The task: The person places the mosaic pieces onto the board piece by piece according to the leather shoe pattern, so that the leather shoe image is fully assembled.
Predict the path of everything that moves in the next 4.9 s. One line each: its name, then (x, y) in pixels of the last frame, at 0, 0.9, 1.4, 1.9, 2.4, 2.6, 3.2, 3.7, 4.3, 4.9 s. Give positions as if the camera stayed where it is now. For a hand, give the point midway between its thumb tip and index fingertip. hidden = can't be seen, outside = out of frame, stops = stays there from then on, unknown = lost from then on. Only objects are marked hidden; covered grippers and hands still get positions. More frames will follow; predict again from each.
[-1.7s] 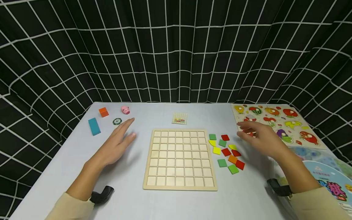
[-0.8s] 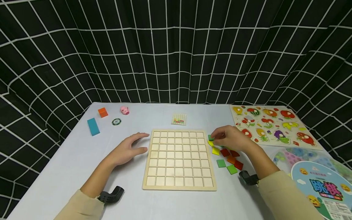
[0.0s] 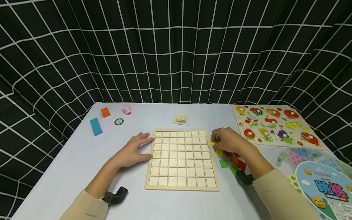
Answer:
yellow quarter-circle tile: (213, 144) (214, 144) (215, 140) (212, 137) (200, 138) (192, 140) (172, 147) (165, 153) stops
right hand: (216, 146) (216, 146) (216, 142) (213, 137) (203, 136) (195, 138) (175, 147) (169, 153) (168, 155) (171, 149)

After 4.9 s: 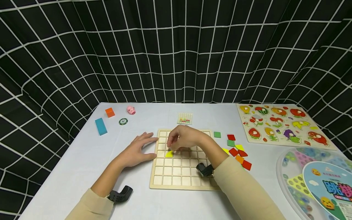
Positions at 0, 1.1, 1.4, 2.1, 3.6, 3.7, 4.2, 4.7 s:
yellow quarter-circle tile: (240, 147) (240, 147) (240, 147) (238, 147) (230, 141) (226, 140) (211, 138) (197, 142)
right hand: (174, 149) (211, 141) (222, 141) (240, 146) (232, 138) (228, 138) (213, 136) (198, 141)

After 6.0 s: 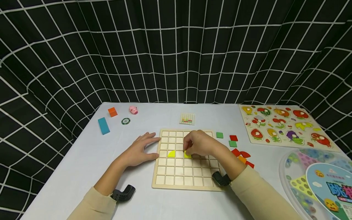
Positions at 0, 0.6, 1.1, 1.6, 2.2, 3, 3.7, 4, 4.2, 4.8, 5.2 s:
yellow square tile: (227, 153) (227, 153) (227, 153) (227, 153) (226, 152) (224, 153) (206, 149) (194, 153) (188, 154) (180, 160) (179, 162)
right hand: (190, 154) (190, 154) (196, 150) (214, 146) (229, 152) (226, 154) (208, 149) (197, 152) (190, 154) (183, 158) (182, 160)

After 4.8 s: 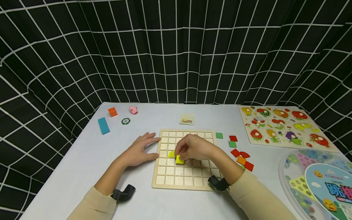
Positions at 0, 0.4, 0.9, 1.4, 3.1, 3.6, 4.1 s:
right hand: (183, 158) (182, 160) (183, 160) (182, 161) (240, 158) (243, 160) (241, 161)

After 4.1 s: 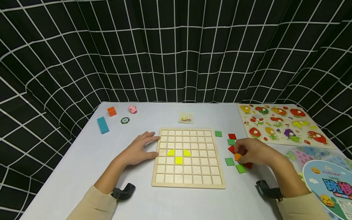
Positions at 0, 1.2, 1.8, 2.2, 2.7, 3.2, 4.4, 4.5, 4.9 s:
orange square tile: (238, 157) (198, 145) (176, 152) (171, 160) stops
right hand: (240, 159) (200, 143) (180, 152) (174, 159) (174, 160) (173, 160) (206, 154) (210, 154) (226, 158)

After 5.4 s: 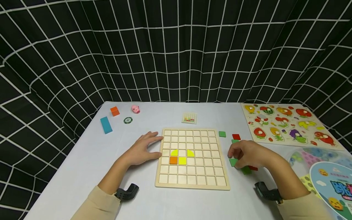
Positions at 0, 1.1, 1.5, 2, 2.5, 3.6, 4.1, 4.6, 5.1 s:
green square tile: (233, 162) (209, 152) (191, 159) (174, 167) (174, 174) (172, 169) stops
right hand: (236, 164) (215, 151) (196, 158) (178, 165) (177, 170) (178, 170) (186, 168) (209, 155) (230, 156)

